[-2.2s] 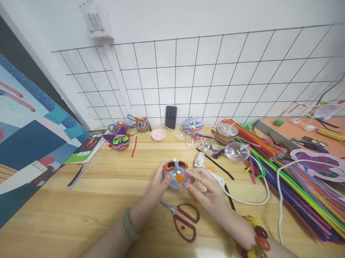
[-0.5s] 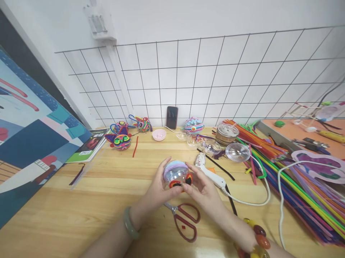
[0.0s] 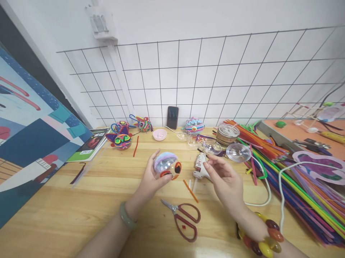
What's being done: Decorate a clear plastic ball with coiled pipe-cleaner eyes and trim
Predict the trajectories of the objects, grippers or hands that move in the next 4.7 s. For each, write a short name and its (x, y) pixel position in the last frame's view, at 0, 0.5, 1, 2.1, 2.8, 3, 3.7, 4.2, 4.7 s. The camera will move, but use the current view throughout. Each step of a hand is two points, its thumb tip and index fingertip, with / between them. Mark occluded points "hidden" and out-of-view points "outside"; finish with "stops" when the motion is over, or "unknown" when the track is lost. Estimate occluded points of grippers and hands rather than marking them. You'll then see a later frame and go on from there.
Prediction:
clear plastic ball with orange and black eyes: (167, 166) (152, 157) (153, 157) (154, 158) (158, 160) (163, 163) (174, 175) (181, 185) (183, 188)
black pipe cleaner: (219, 165) (219, 165) (219, 165) hidden hidden (221, 156) (202, 176) (199, 185) (196, 181)
left hand: (171, 175)/(160, 151) (154, 157)/(148, 148) (152, 156)/(151, 149) (142, 152)/(153, 149) (147, 154)/(157, 151) (152, 157)/(161, 154) (177, 180)/(172, 159) (183, 193)/(183, 169) (186, 207)/(185, 171)
right hand: (206, 166)/(207, 158) (194, 175)/(190, 173) (191, 182)/(184, 172) unknown

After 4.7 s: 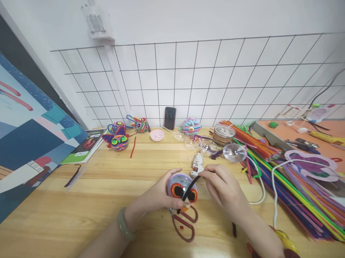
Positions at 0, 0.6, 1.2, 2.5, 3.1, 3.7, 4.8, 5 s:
clear plastic ball with orange and black eyes: (181, 188) (181, 187) (179, 184) (173, 178) (178, 189) (180, 191) (178, 187) (178, 188)
black pipe cleaner: (194, 181) (193, 178) (192, 223) (224, 174) (199, 187) (198, 196) (194, 179) (188, 185)
left hand: (184, 207)/(182, 172) (182, 204)/(182, 173) (178, 178)/(182, 173) (169, 171)/(174, 167) (180, 199)/(184, 178) (177, 187)/(184, 179) (185, 199)/(183, 176) (185, 199)/(182, 174)
right hand: (209, 179)/(198, 175) (209, 178)/(197, 174) (192, 199)/(189, 198) (227, 168)/(229, 176) (203, 182)/(205, 188) (203, 187)/(207, 193) (201, 179)/(200, 184) (196, 185)/(194, 188)

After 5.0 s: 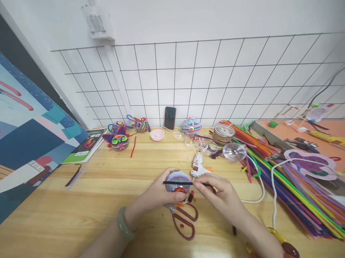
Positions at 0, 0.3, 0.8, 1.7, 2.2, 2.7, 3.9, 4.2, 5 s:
clear plastic ball with orange and black eyes: (178, 186) (182, 193) (184, 203) (183, 193) (182, 189) (181, 188) (183, 185) stops
black pipe cleaner: (188, 183) (194, 182) (192, 186) (196, 184) (194, 181) stops
left hand: (185, 198)/(182, 173) (181, 198)/(188, 181) (175, 180)/(191, 187) (178, 178)/(189, 180) (177, 179)/(188, 175) (176, 180)/(186, 174) (176, 177)/(185, 172) (176, 179)/(183, 173) (181, 188)/(182, 172)
right hand: (196, 184)/(194, 187) (201, 179)/(199, 185) (197, 184)/(194, 187) (202, 186)/(198, 186) (199, 184)/(197, 184) (198, 184)/(195, 185) (199, 183)/(194, 179) stops

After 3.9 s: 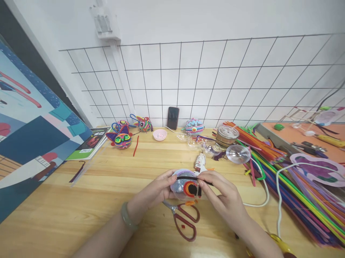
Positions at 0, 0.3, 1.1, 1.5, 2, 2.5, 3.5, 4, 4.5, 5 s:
left hand: (178, 177)/(188, 173) (179, 179)/(186, 173) (183, 188)/(185, 172) (183, 189)/(184, 172) (180, 180)/(186, 174) (183, 186)/(184, 174) (182, 179)/(186, 176) (181, 181)/(186, 175) (179, 180)/(186, 172) (178, 179)/(185, 173)

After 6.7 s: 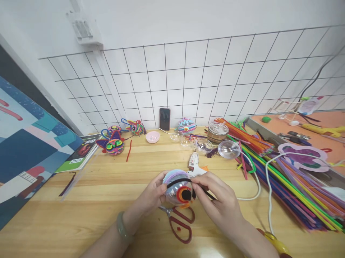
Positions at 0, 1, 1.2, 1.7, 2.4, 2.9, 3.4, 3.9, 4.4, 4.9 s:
black pipe cleaner: (191, 181) (190, 181) (190, 181) (189, 185) (190, 183) (185, 186) (186, 187) (184, 188) stops
left hand: (168, 185)/(177, 174) (169, 182)/(176, 172) (170, 186)/(176, 173) (170, 186)/(175, 173) (166, 187)/(174, 173) (164, 184)/(173, 174) (164, 185)/(173, 174) (163, 184)/(173, 172) (163, 183)/(173, 170) (164, 180)/(172, 166)
right hand: (197, 187)/(191, 183) (195, 187)/(188, 182) (194, 187)/(188, 182) (192, 190)/(187, 185) (194, 188)/(189, 185) (194, 195)/(184, 187) (194, 194)/(185, 188) (193, 197)/(182, 190) (192, 197)/(181, 192) (191, 199)/(180, 194)

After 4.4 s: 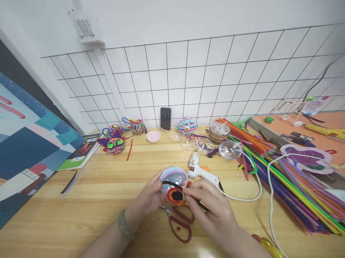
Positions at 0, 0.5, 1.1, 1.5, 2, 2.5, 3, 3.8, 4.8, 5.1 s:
black pipe cleaner: (183, 189) (182, 190) (183, 188) (183, 186) (182, 185) (182, 184) (180, 182) (180, 183) (188, 185) (189, 184)
left hand: (163, 182)/(173, 169) (164, 180)/(172, 165) (167, 179)/(176, 170) (167, 178)/(176, 169) (167, 178)/(176, 169) (167, 178)/(176, 170) (166, 176)/(176, 172) (165, 175)/(176, 171) (167, 178)/(171, 169) (167, 180)/(171, 169)
right hand: (192, 197)/(181, 192) (191, 199)/(181, 194) (192, 197)/(181, 191) (191, 198)/(181, 190) (191, 198)/(181, 189) (190, 196)/(179, 187) (190, 197)/(178, 184) (192, 195)/(178, 186) (192, 191)/(185, 186) (193, 190)/(188, 187)

